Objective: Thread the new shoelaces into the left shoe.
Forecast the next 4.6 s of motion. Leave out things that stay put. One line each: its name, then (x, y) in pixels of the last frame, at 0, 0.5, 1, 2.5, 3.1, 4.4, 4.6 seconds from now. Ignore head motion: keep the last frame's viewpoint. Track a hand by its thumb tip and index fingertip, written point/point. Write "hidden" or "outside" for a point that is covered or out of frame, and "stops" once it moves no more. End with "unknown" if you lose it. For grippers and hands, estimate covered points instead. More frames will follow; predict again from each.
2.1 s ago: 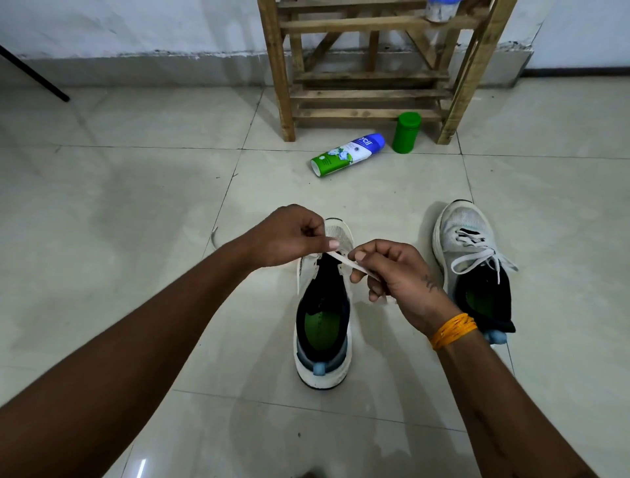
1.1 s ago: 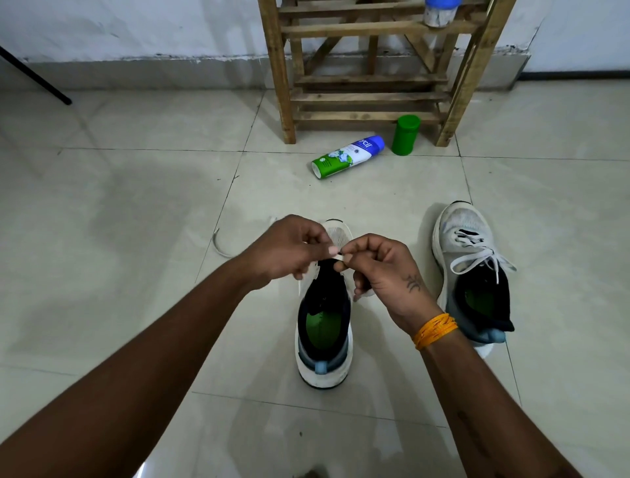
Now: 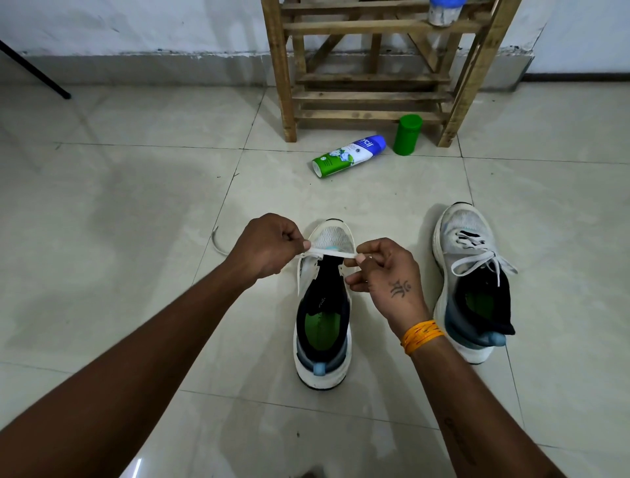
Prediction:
loose white shoelace: (332, 252) (342, 248) (271, 230) (277, 232) (279, 231) (296, 246) (297, 247)
left hand: (306, 243)/(298, 252) (334, 241)/(338, 238) (331, 250)/(332, 252) (339, 264)/(336, 265) (337, 264)/(337, 264) (308, 263)/(298, 268) (310, 264)/(300, 270)
right hand: (363, 256)/(359, 254) (357, 246)/(355, 254) (346, 247)/(350, 256) (351, 267)/(347, 259) (345, 268)/(348, 259) (388, 260)/(383, 264) (361, 252)/(362, 243)

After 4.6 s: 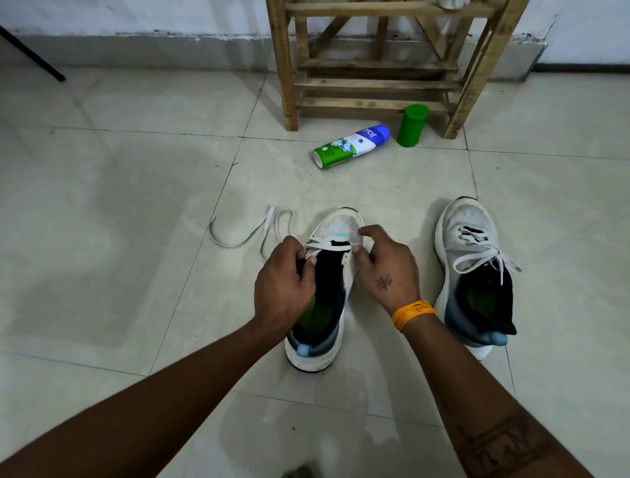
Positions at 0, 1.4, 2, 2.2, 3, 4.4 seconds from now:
loose white shoelace: (295, 239) (312, 241) (312, 242) (314, 242) (315, 241) (322, 243)
right hand: (361, 246)/(362, 237) (386, 261)/(391, 260) (376, 254)/(383, 252) (384, 258)/(389, 251) (367, 250)/(373, 252) (371, 248)/(371, 241)

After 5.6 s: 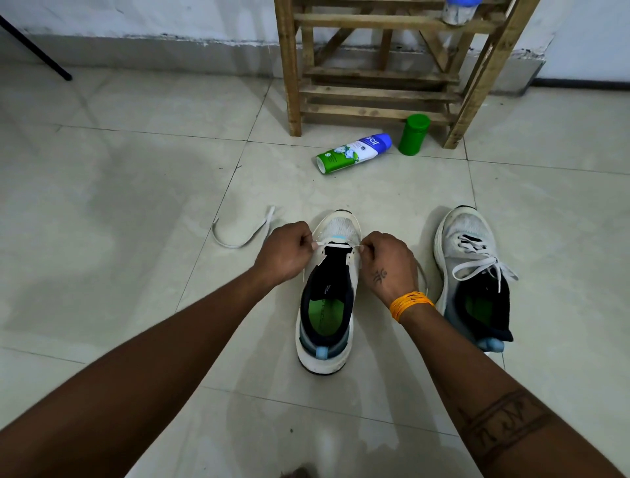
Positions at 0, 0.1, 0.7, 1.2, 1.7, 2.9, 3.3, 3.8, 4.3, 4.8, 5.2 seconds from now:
loose white shoelace: (337, 245) (336, 244) (335, 244) (345, 167) (354, 69) outside outside outside outside (360, 204) (343, 235)
left hand: (312, 245)/(307, 250) (312, 243)/(306, 249) (319, 197)/(318, 201) (321, 115)/(337, 116) outside unknown
right hand: (366, 246)/(366, 251) (365, 245)/(365, 248) (357, 212)/(352, 219) (362, 107)/(359, 117) outside unknown

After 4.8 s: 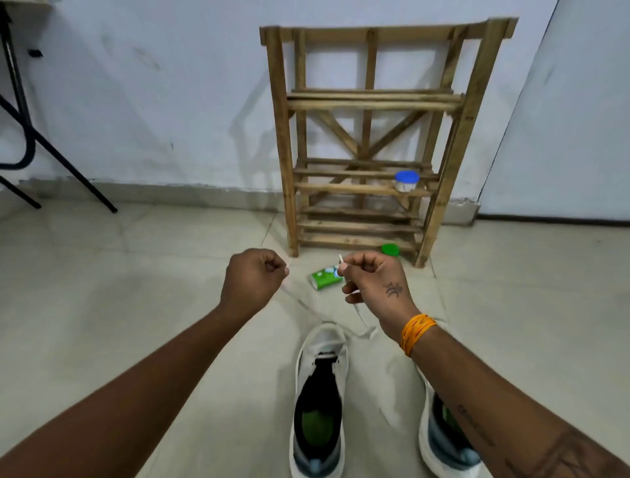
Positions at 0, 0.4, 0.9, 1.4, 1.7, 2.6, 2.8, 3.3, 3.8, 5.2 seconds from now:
loose white shoelace: (340, 327) (331, 351) (330, 345) (333, 348) (334, 347) (328, 353) (317, 359) (321, 361) (310, 362) (308, 364)
left hand: (286, 270)/(285, 273) (282, 355)/(279, 356) (318, 372)/(307, 373) (300, 368)/(309, 368) (302, 367)/(310, 367) (295, 366)/(295, 369) (244, 381)/(247, 384) (280, 374)/(281, 374) (272, 370)/(270, 371) (293, 373)/(296, 375)
right hand: (344, 267)/(343, 271) (338, 347)/(336, 350) (330, 360)/(329, 362) (320, 365)/(319, 372) (317, 365)/(319, 376) (331, 394)/(328, 380) (341, 390)/(338, 378) (335, 388)/(334, 378) stops

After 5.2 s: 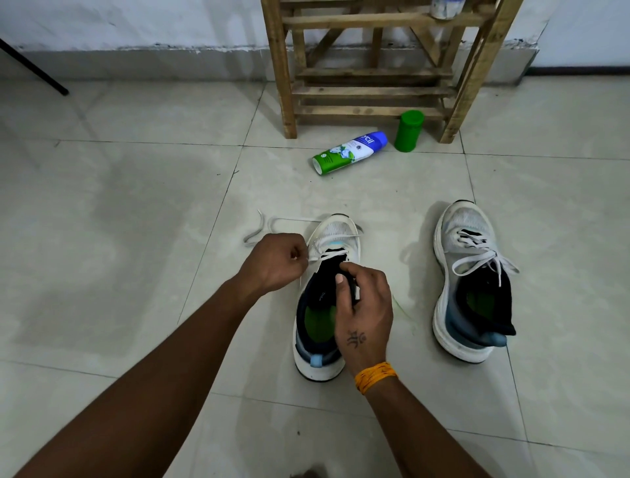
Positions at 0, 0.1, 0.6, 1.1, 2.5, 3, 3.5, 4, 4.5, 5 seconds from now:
white sneaker with black lining: (324, 298) (324, 298) (325, 299) (319, 304) (299, 315) (299, 315) (299, 315) (299, 315) (299, 315) (310, 291)
loose white shoelace: (315, 251) (315, 251) (327, 244) (311, 253) (296, 184) (293, 194) (296, 256) (336, 249) stops
left hand: (299, 262)/(303, 263) (296, 260)/(298, 265) (317, 228)/(313, 246) (310, 200)/(318, 211) (304, 94)/(325, 115) (305, 103)/(325, 122) (316, 166)/(329, 181) (325, 254)/(333, 257) (326, 250)/(330, 255) (326, 256)/(331, 261)
right hand: (345, 277)/(344, 266) (345, 278)/(343, 266) (348, 278)/(346, 268) (342, 276)/(339, 268) (283, 209)/(293, 241) (288, 218)/(281, 240) (317, 239)/(314, 234) (333, 257)/(342, 261) (340, 219)/(335, 223) (322, 270)/(343, 261)

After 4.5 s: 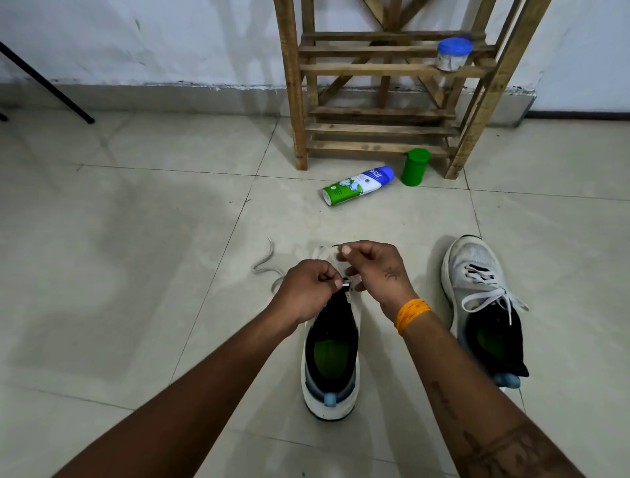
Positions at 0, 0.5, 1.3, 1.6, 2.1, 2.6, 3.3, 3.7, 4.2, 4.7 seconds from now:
white sneaker with black lining: (332, 335) (332, 331) (334, 327) (337, 326) (337, 332) (344, 342) (343, 350) stops
left hand: (337, 281)/(340, 287) (336, 287)/(340, 293) (337, 292)/(333, 295) (343, 292)/(341, 293) (349, 287)/(353, 287) (325, 308)/(318, 308) (318, 300)/(310, 307) stops
right hand: (351, 252)/(346, 255) (333, 302)/(353, 293) (356, 304)/(347, 294) (362, 301)/(353, 293) (362, 289)/(358, 288) (411, 295)/(408, 298) (364, 292)/(368, 292) (370, 294)/(374, 289) (375, 297)/(380, 290) (369, 294)/(371, 292)

